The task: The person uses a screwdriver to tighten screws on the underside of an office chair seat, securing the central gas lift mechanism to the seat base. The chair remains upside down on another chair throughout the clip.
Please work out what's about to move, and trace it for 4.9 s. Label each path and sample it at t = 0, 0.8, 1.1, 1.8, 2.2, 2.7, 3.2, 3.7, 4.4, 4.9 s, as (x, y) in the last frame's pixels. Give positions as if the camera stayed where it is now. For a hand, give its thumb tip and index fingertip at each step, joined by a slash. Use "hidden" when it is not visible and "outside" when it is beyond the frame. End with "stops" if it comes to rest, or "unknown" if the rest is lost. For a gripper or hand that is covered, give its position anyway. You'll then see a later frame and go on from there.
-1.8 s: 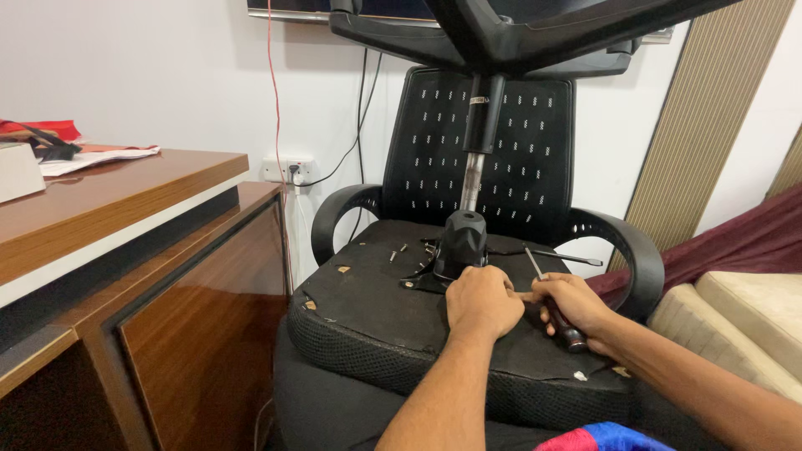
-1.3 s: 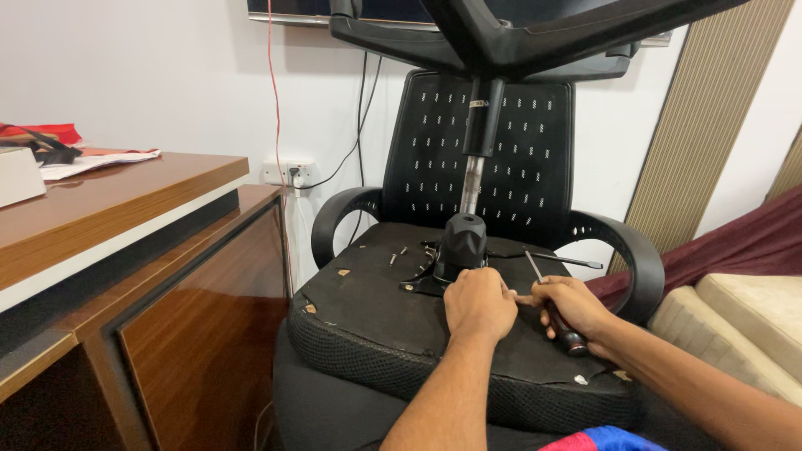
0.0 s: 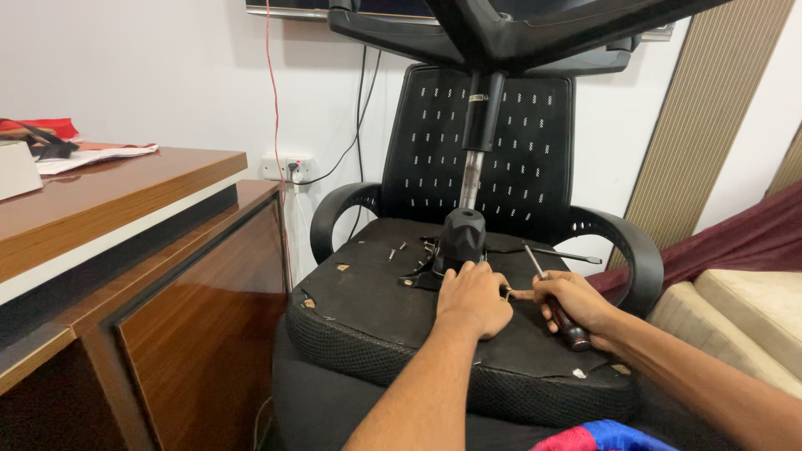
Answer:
left hand: (501, 302)/(505, 292) (506, 302)/(501, 292) (506, 302)/(500, 293) (513, 304)/(506, 273) (524, 288)/(510, 288) (516, 288)/(511, 290) (510, 295)/(513, 292) (514, 288)/(507, 292) (516, 289)/(508, 293) (520, 295)/(514, 297)

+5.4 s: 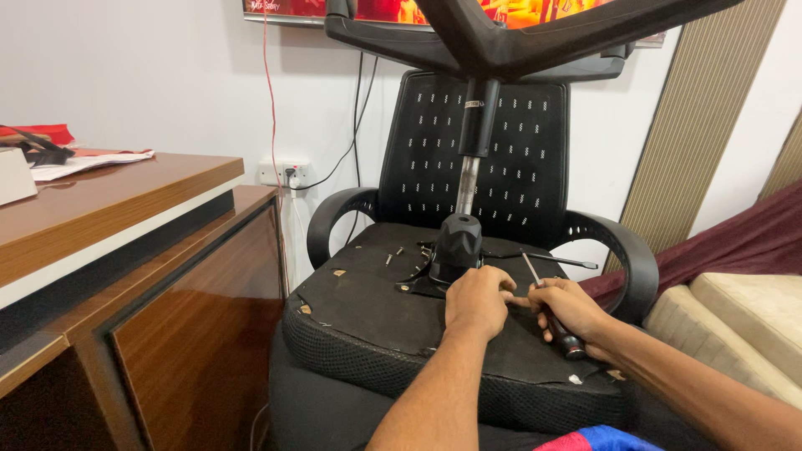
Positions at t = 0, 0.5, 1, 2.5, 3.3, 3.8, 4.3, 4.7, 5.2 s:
left hand: (509, 293)/(512, 289) (515, 298)/(500, 296) (507, 296)/(506, 296) (513, 295)/(498, 295) (514, 296)/(493, 295) (503, 308)/(512, 304) (516, 295)/(506, 284) (513, 296)/(506, 298) (509, 295)/(507, 287)

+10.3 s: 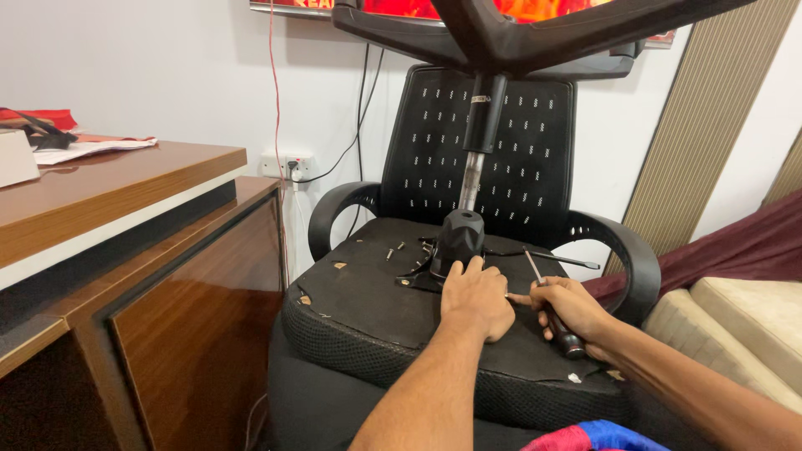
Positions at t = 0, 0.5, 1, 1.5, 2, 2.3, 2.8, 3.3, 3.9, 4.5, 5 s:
screwdriver with dark red handle: (553, 312) (553, 313) (552, 314) (552, 314) (550, 311) (547, 312) (546, 268) (555, 225) (545, 230) (538, 238) (542, 232)
left hand: (498, 304)/(495, 298) (504, 307)/(495, 302) (518, 301)/(496, 293) (509, 297)/(500, 300) stops
right hand: (534, 299)/(535, 299) (535, 301)/(535, 302) (534, 303)/(534, 304) (534, 302)/(534, 303) (537, 290)/(519, 297) (525, 296)/(516, 287) (562, 278)/(556, 257) (560, 188)/(575, 173) (545, 196)/(559, 181) (543, 211)/(558, 196) (542, 202)/(562, 175)

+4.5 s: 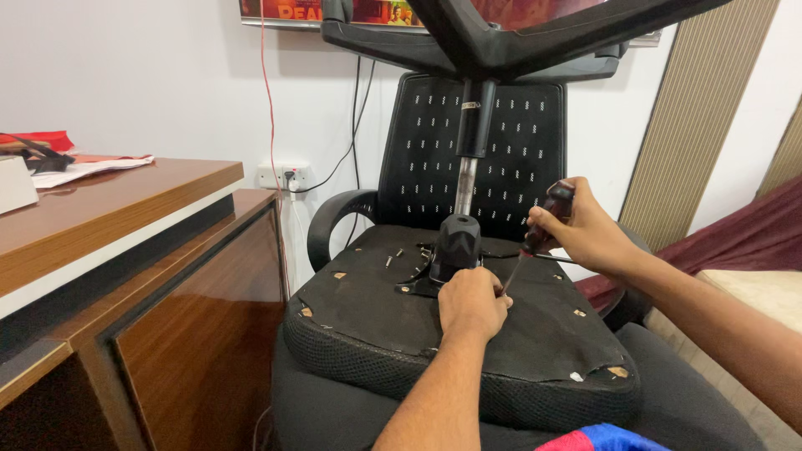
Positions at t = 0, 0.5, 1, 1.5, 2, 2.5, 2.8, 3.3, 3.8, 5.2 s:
screwdriver with dark red handle: (534, 238) (537, 232) (529, 228) (532, 224) (529, 225) (531, 220) (527, 222) (528, 223) (545, 209) (538, 222)
left hand: (508, 302)/(499, 300) (509, 301)/(500, 296) (505, 301)/(501, 297) (520, 285)/(510, 282) (546, 240)/(522, 229) (544, 220)/(533, 219) (542, 220)/(539, 226) (546, 216)/(538, 220) (558, 218)/(536, 216) (550, 228)/(529, 210)
right hand: (537, 211)/(552, 196) (536, 203)/(555, 175) (535, 192)/(527, 169) (541, 173)/(529, 162) (546, 179)/(527, 167) (539, 182)/(526, 174) (526, 181)/(520, 171) (542, 176)/(526, 164) (564, 182)/(544, 167) (549, 175)/(531, 167)

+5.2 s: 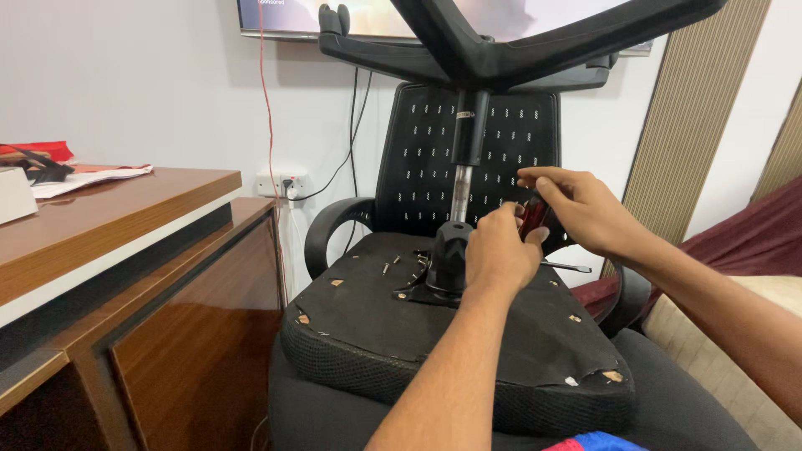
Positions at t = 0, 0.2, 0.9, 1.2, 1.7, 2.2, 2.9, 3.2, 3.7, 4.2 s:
screwdriver with dark red handle: (530, 228) (528, 220) (526, 216) (526, 219) (521, 216) (516, 212) (517, 214) (523, 214) (530, 216) (529, 205)
left hand: (542, 234)/(521, 216) (548, 224)/(510, 200) (533, 222)/(526, 210) (533, 221)/(531, 216) (530, 223)/(519, 210) (533, 206)/(502, 196) (527, 213)/(514, 212) (534, 213)/(523, 205) (548, 221)/(524, 198) (542, 206)/(511, 180)
right hand: (540, 182)/(523, 174) (546, 192)/(520, 175) (527, 188)/(511, 186) (528, 189)/(521, 186) (522, 184)/(510, 175) (521, 186)/(505, 168) (518, 191)/(509, 179) (523, 186)/(521, 178) (529, 186)/(534, 177) (534, 185)/(522, 173)

